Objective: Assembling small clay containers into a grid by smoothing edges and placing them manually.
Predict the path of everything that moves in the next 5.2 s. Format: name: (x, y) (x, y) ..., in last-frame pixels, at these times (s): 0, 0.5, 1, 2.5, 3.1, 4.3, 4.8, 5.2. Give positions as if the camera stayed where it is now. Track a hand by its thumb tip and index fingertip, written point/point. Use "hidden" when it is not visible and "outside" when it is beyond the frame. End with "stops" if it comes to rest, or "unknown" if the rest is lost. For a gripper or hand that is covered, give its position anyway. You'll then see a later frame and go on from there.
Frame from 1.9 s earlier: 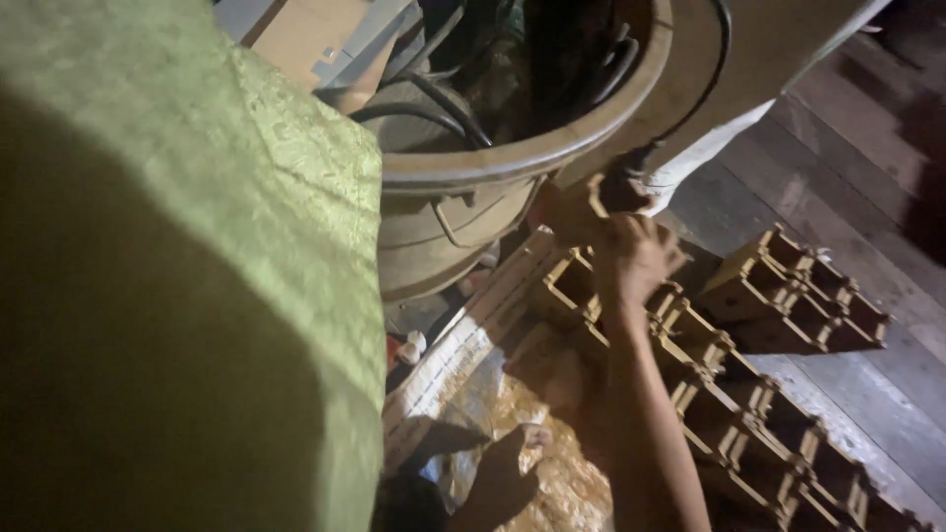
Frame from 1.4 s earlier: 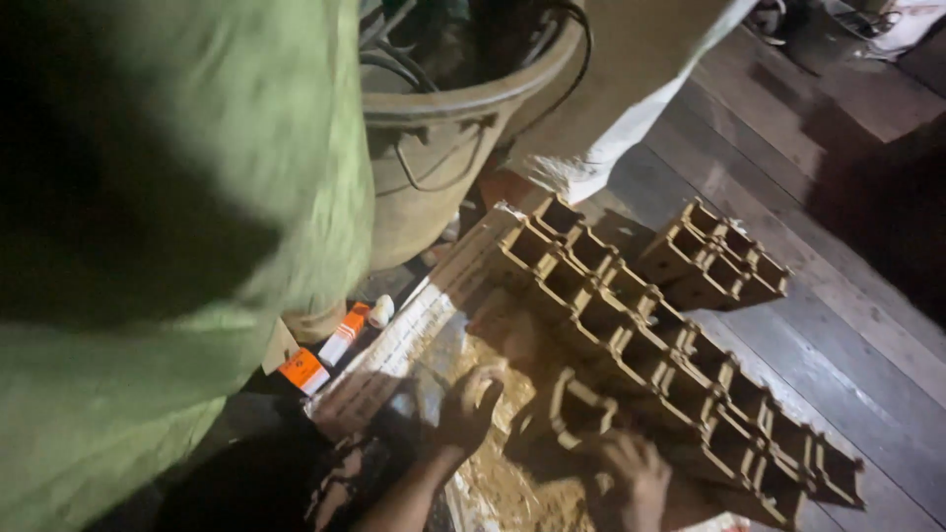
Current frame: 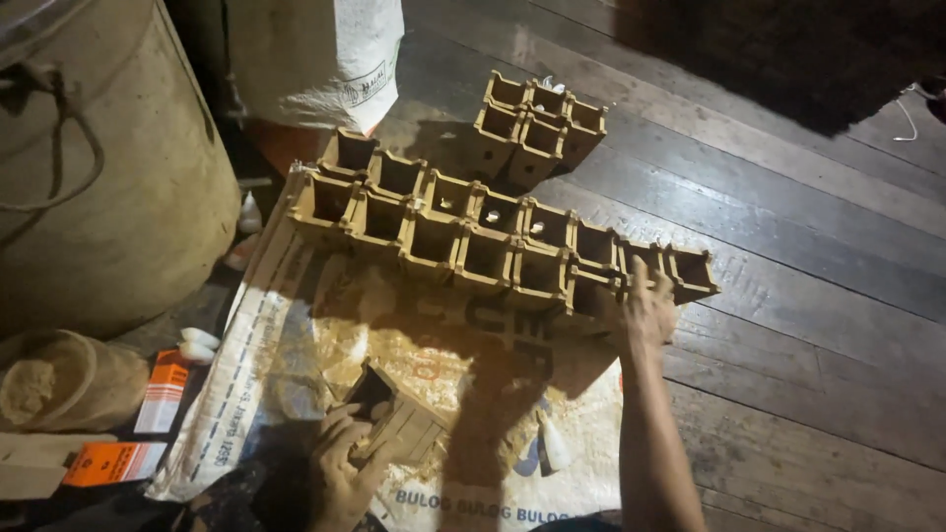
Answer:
small brown box container with grooved side: (396, 418) (392, 412) (398, 412) (374, 406) (371, 407) hidden (353, 402) (371, 399)
double row of brown box containers: (503, 239) (504, 245) (510, 241) (527, 247) (537, 255) (542, 253) (548, 254) (513, 247)
left hand: (391, 443)/(375, 439) (393, 443)/(375, 437) (393, 434)/(375, 434) (382, 428)/(343, 417) (384, 427)/(351, 431) unknown
right hand: (610, 290)/(640, 260) (630, 277)/(617, 257) (544, 260)/(543, 237) (459, 225)/(439, 212) (405, 200)/(397, 175) (358, 185)/(356, 178) (354, 207)/(357, 182) (454, 373)/(449, 369)

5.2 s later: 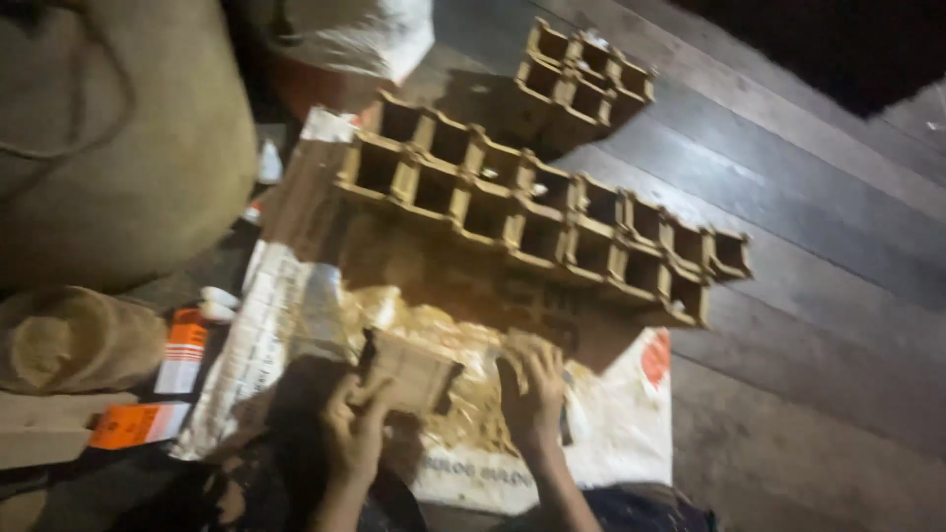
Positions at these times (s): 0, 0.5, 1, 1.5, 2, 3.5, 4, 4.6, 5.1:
small brown box container with grooved side: (409, 372) (413, 385) (428, 390) (460, 406) (460, 415) (458, 420) (460, 421) (454, 422) (452, 416)
left hand: (390, 385)/(367, 382) (399, 393)/(390, 397) (409, 399)/(400, 407) (459, 428)/(441, 404) (445, 446)/(421, 417) (436, 448)/(426, 412) (450, 440)/(430, 405) (447, 439)/(437, 400) (440, 440)/(430, 407)
right hand: (505, 354)/(501, 349) (519, 411)/(523, 399) (502, 408)/(523, 377) (514, 405)/(511, 397) (513, 415)/(516, 405) (503, 411)/(508, 379) (514, 405)/(512, 404) (483, 421)/(489, 397) (489, 419)/(497, 383)

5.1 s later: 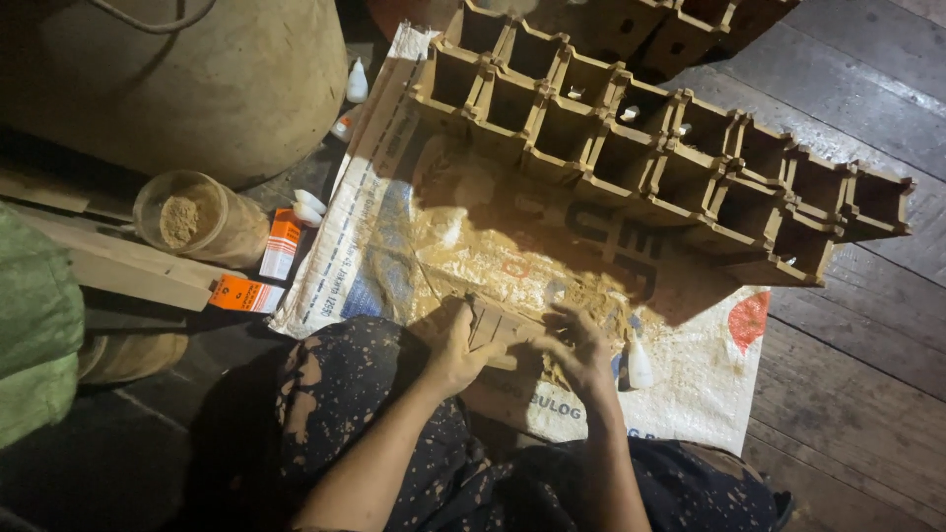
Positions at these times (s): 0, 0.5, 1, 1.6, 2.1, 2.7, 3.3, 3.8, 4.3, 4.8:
left hand: (489, 353)/(482, 321) (508, 360)/(490, 326) (496, 353)/(487, 323) (498, 360)/(485, 320) (508, 367)/(493, 318) (495, 364)/(484, 311) (493, 364)/(491, 326) (507, 365)/(493, 328) (507, 372)/(488, 331) (487, 365)/(494, 319)
right hand: (536, 338)/(550, 306) (524, 328)/(537, 307) (538, 321)/(548, 306) (566, 322)/(566, 311) (573, 326)/(577, 330) (500, 351)/(511, 316) (508, 355)/(516, 318) (545, 337)/(544, 313) (572, 343)/(574, 348) (491, 330)/(492, 316)

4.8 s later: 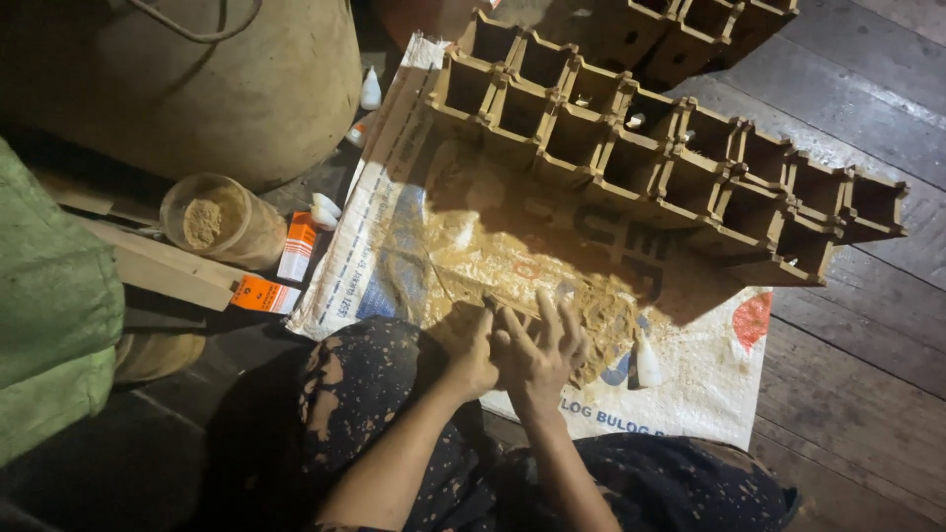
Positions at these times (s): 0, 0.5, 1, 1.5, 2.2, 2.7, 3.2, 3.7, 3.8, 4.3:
small brown box container with grooved side: (507, 328) (511, 334) (507, 330) (509, 328) (515, 332) (518, 334) (521, 334) (528, 336) (527, 335) (516, 329)
left hand: (499, 364)/(505, 319) (508, 370)/(506, 329) (509, 363)/(509, 318) (496, 365)/(498, 325) (510, 363)/(495, 331) (519, 366)/(505, 330) stops
right hand: (506, 327)/(507, 313) (510, 355)/(510, 323) (507, 350)/(510, 312) (500, 349)/(498, 315) (524, 352)/(536, 333) (556, 328)/(559, 309) (561, 330)/(570, 323) (591, 338)/(597, 338) (583, 332)/(587, 333) (535, 323)/(549, 306)

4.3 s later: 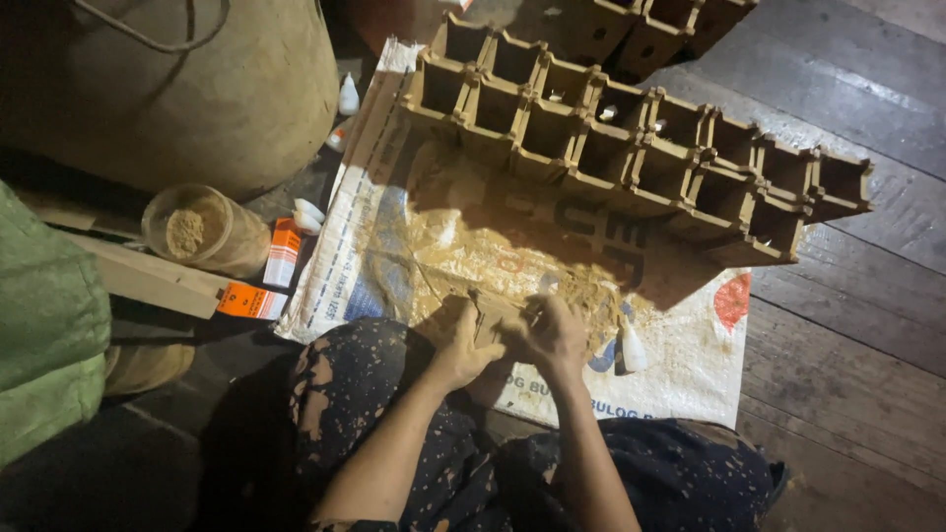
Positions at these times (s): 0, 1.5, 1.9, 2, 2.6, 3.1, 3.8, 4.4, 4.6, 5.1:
small brown box container with grooved side: (503, 322) (509, 326) (514, 329) (513, 327) (501, 322) (499, 321) (492, 320) (512, 330) (515, 329) (526, 344)
small white glue bottle: (633, 349) (633, 349) (633, 349) (633, 349) (633, 349) (633, 349) (633, 349) (630, 335) (629, 335) (594, 353)
left hand: (505, 355)/(491, 320) (506, 355)/(487, 318) (505, 355)/(484, 321) (504, 356)/(485, 317) (509, 354)/(488, 311) (497, 351)/(483, 320) (484, 360)/(487, 329) (513, 358)/(486, 338) (516, 358)/(486, 337) (518, 360)/(507, 339)
right hand: (521, 316)/(534, 298) (553, 309)/(558, 306) (568, 337)/(575, 337) (569, 322)/(575, 328) (518, 337)/(525, 317) (507, 343)/(509, 316) (488, 331)/(486, 300) (615, 335)/(632, 324) (614, 347)/(642, 338) (588, 360)/(583, 356)

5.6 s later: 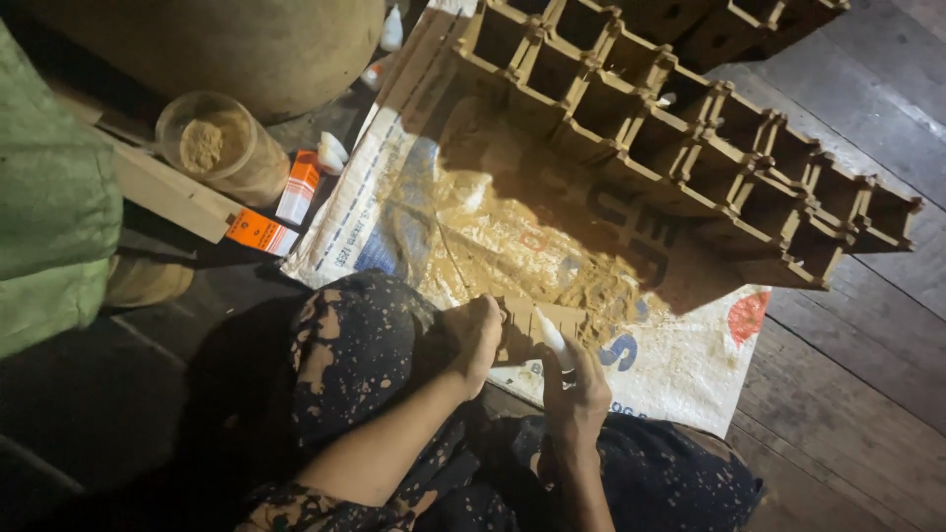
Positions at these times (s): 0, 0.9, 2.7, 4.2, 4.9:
small white glue bottle: (553, 337) (522, 335) (536, 341) (570, 344) (582, 344)
left hand: (466, 319)/(474, 305) (486, 294)/(485, 328) stops
right hand: (546, 352)/(559, 337) (527, 342)/(532, 329) (539, 344)/(539, 333) (567, 346)/(573, 342) (581, 349)/(587, 344)

